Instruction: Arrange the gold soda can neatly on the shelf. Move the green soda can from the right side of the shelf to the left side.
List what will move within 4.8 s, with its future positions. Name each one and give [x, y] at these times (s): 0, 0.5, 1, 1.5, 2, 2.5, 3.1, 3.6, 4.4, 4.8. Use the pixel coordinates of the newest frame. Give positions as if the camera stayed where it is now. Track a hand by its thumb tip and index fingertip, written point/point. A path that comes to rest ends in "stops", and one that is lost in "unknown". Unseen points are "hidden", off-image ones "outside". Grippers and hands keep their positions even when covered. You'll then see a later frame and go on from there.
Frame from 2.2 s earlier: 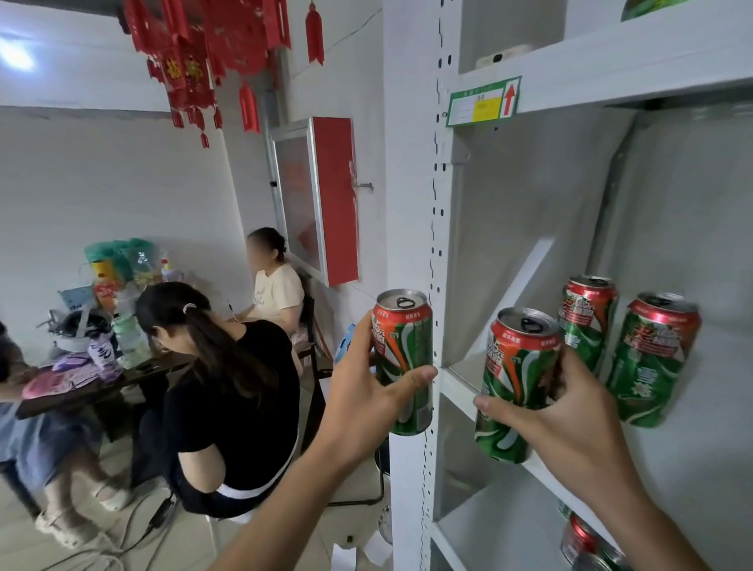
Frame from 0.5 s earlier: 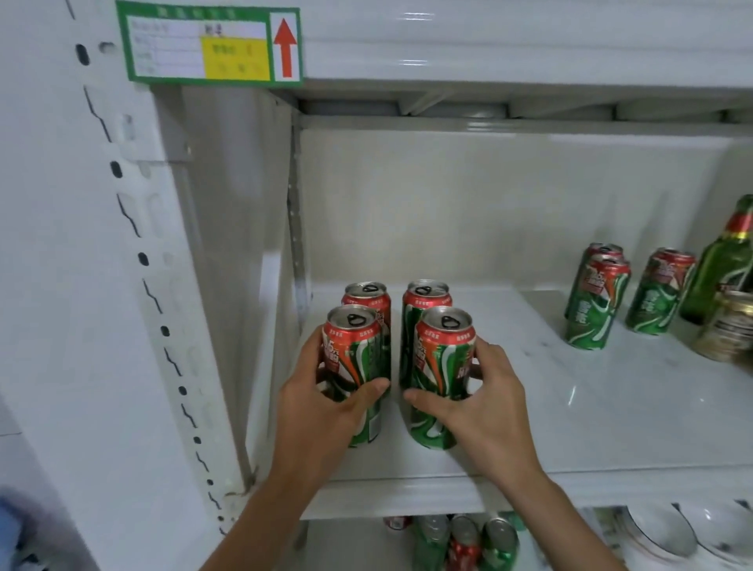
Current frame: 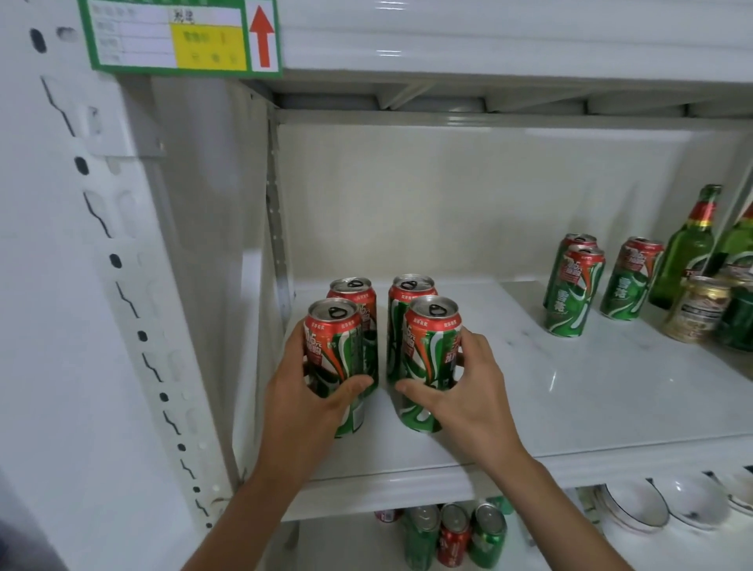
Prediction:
tall green and red soda can: [335, 367] [350, 348] stops
tall green and red soda can: [428, 365] [440, 353] stops
tall green and red soda can: [632, 279] [632, 279] [632, 279] [632, 279] [632, 279] [632, 279] [634, 279] [640, 268] outside outside
left hand: [374, 382]/[333, 320] [377, 360]/[343, 322] outside outside outside outside [665, 267]/[627, 233] [678, 265]/[635, 244] outside outside
right hand: [398, 388]/[431, 329] [483, 395]/[499, 355] outside outside outside outside outside outside outside outside

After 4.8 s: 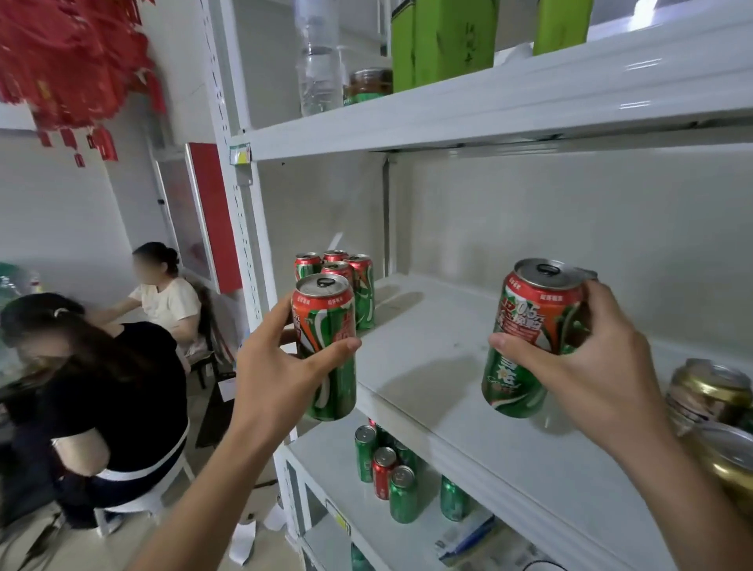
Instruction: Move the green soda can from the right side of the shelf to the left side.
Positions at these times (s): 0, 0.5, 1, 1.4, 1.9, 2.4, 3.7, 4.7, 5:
tall green and red soda can: [326, 347] [313, 326] [298, 303] [340, 273] [364, 230] [375, 213] [376, 266] stops
tall green and red soda can: [532, 338] [460, 328] [407, 313] [409, 298] [392, 278] [404, 272] [397, 274] stops
left hand: [354, 341]/[324, 293] [339, 319]/[314, 285] [313, 303]/[299, 270] [353, 271]/[344, 244] [372, 229]/[367, 204] [382, 209]/[381, 192] [374, 268]/[385, 254] [519, 300]/[531, 254] [544, 324]/[541, 270]
right hand: [494, 345]/[545, 288] [435, 328]/[469, 291] [388, 313]/[423, 284] [395, 301]/[419, 271] [377, 279]/[415, 256] [393, 272]/[424, 251] [413, 301]/[425, 267] [561, 295]/[601, 269] [562, 309]/[597, 272]

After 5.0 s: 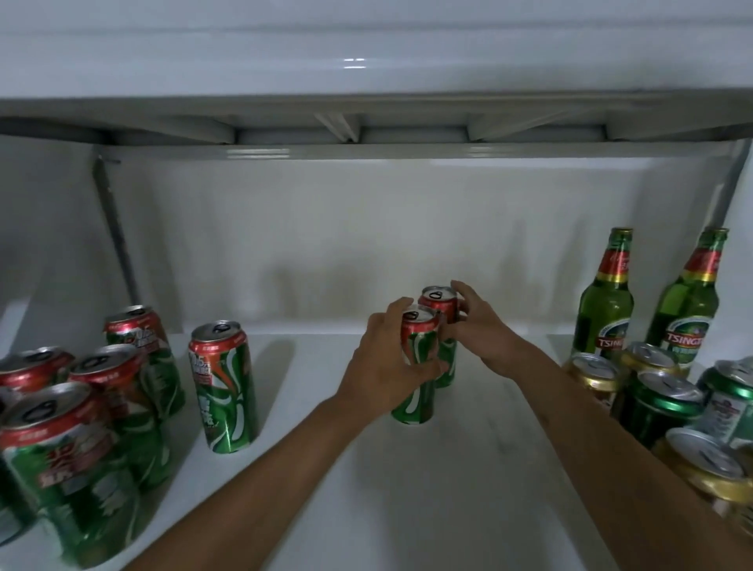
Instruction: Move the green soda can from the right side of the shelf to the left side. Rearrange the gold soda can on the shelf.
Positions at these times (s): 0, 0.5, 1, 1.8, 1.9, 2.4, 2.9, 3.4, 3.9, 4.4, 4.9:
tall green and red soda can: [416, 366] [404, 365] [275, 384] [208, 404] [213, 406] [218, 435] [199, 445] [172, 441] hidden hidden hidden
tall green and red soda can: [440, 334] [452, 332] [363, 386] [253, 435] [256, 434] [247, 465] [189, 493] [170, 486] stops
short gold can: hidden hidden hidden hidden hidden hidden hidden [674, 498] [674, 498] [674, 498] [693, 506]
left hand: [448, 369]/[415, 301] [433, 363]/[401, 308] [305, 374]/[248, 308] [222, 408]/[178, 333] [225, 410]/[192, 339] [230, 430]/[231, 343] [203, 425]/[223, 347] [155, 427]/[178, 373] [256, 401]/[305, 355] [737, 528]/[740, 430] [748, 532]/[734, 435]
right hand: [436, 337]/[446, 286] [438, 321]/[450, 292] [344, 372]/[359, 327] [215, 429]/[234, 379] [217, 427]/[235, 379] [203, 467]/[216, 407] [116, 514]/[151, 436] [90, 494]/[134, 419] [264, 508]/[307, 448] outside outside

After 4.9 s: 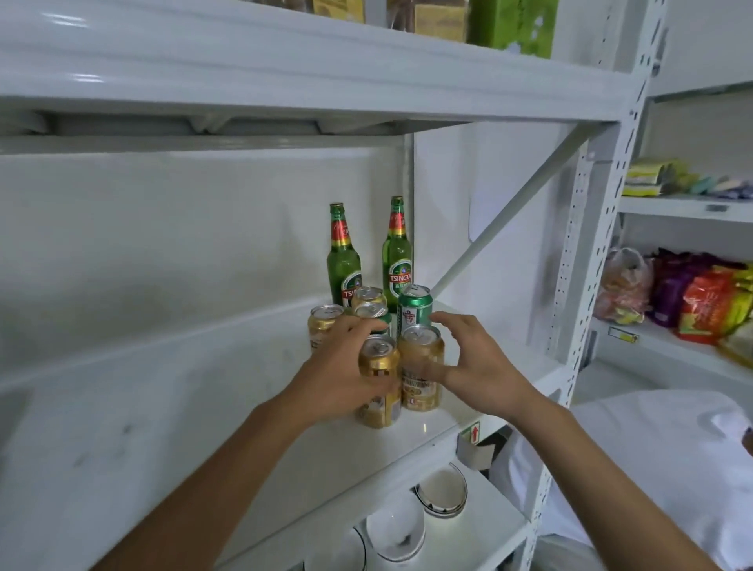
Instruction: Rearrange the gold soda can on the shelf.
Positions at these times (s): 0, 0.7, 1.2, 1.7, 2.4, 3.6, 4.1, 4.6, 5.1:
short gold can: [378, 381] [368, 379] [110, 435] [88, 431] [78, 421] stops
short gold can: [421, 367] [424, 367] [256, 391] [177, 404] [178, 390] stops
short gold can: [326, 328] [326, 328] [326, 328] [326, 328] [330, 339] [264, 321] [83, 426] [41, 503] [42, 496]
short gold can: [368, 299] [368, 299] [368, 299] [368, 299] [367, 300] [339, 275] [241, 387] [185, 446] [180, 453]
left hand: [398, 382]/[391, 328] [390, 385]/[369, 327] [142, 429]/[101, 373] [120, 418]/[79, 374] [316, 348]/[331, 305] [284, 314]/[270, 262] [98, 420]/[73, 351] [55, 501]/[49, 422] [77, 474]/[59, 417]
right hand: [414, 368]/[422, 317] [423, 376]/[412, 335] [241, 400]/[242, 357] [146, 417]/[161, 373] [365, 281]/[349, 278] [347, 276]/[334, 231] [235, 392]/[211, 335] [137, 478]/[120, 404] [149, 477]/[142, 388]

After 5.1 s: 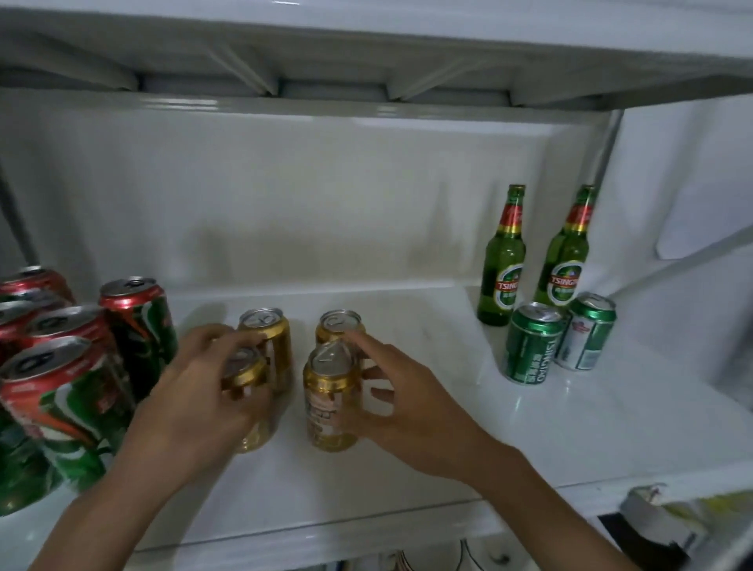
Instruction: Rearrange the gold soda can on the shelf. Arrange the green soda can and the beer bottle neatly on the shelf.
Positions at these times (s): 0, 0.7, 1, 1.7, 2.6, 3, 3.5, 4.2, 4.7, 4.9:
short green Tsingtao can: [533, 343] [541, 344] [533, 344] [428, 355] [413, 351] stops
short green Tsingtao can: [585, 332] [594, 332] [589, 332] [508, 353] [484, 363] stops
green Tsingtao beer bottle: [502, 260] [502, 260] [502, 260] [502, 260] [502, 260] [508, 261] [528, 247] [634, 316] [635, 332] [639, 332]
green Tsingtao beer bottle: [566, 253] [566, 253] [566, 253] [566, 253] [566, 253] [568, 258] [618, 266] [725, 320] [692, 329] [690, 328]
left hand: [271, 390]/[264, 338] [568, 344]/[549, 290] [562, 352]/[541, 302] [452, 358]/[422, 310] [534, 241]/[514, 214] [536, 214]/[505, 201] [540, 202]/[522, 174] [636, 255]/[617, 221] [635, 266]/[603, 237] [641, 268]/[592, 235]
right hand: [329, 417]/[334, 335] [589, 331]/[602, 289] [573, 331]/[578, 296] [499, 363]/[500, 319] [583, 250]/[586, 239] [557, 228]/[566, 224] [612, 239]/[617, 237] [726, 281]/[715, 277] [679, 290]/[671, 285] [674, 298]/[667, 286]

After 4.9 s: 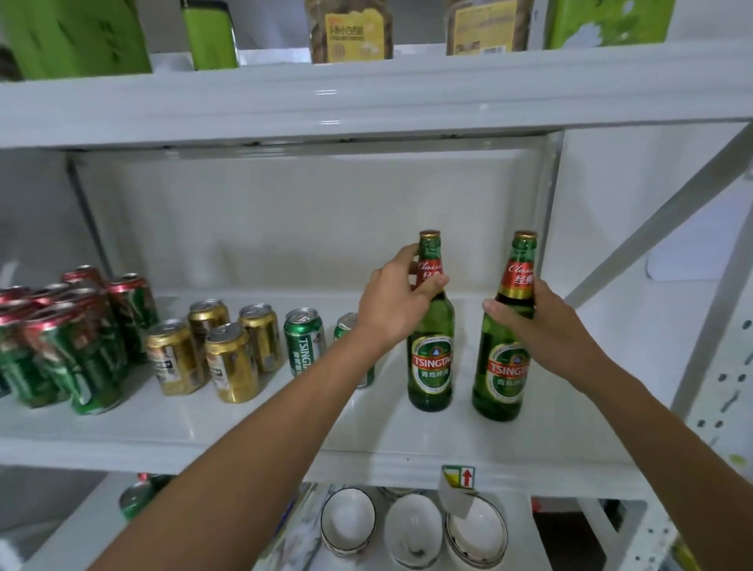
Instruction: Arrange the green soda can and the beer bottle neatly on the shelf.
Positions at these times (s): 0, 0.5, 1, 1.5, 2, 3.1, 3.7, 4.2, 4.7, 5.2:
tall green and red soda can: [23, 356] [23, 356] [23, 356] [23, 356] [23, 356] [23, 356] outside outside outside outside
green Tsingtao beer bottle: [431, 326] [406, 334] hidden hidden hidden hidden hidden hidden hidden hidden
green Tsingtao beer bottle: [507, 331] [448, 403] hidden hidden hidden hidden hidden hidden hidden hidden
left hand: [446, 275]/[425, 248] [121, 377]/[105, 345] outside outside outside outside outside outside outside outside
right hand: [482, 302]/[501, 294] [190, 403]/[214, 363] outside outside outside outside outside outside outside outside

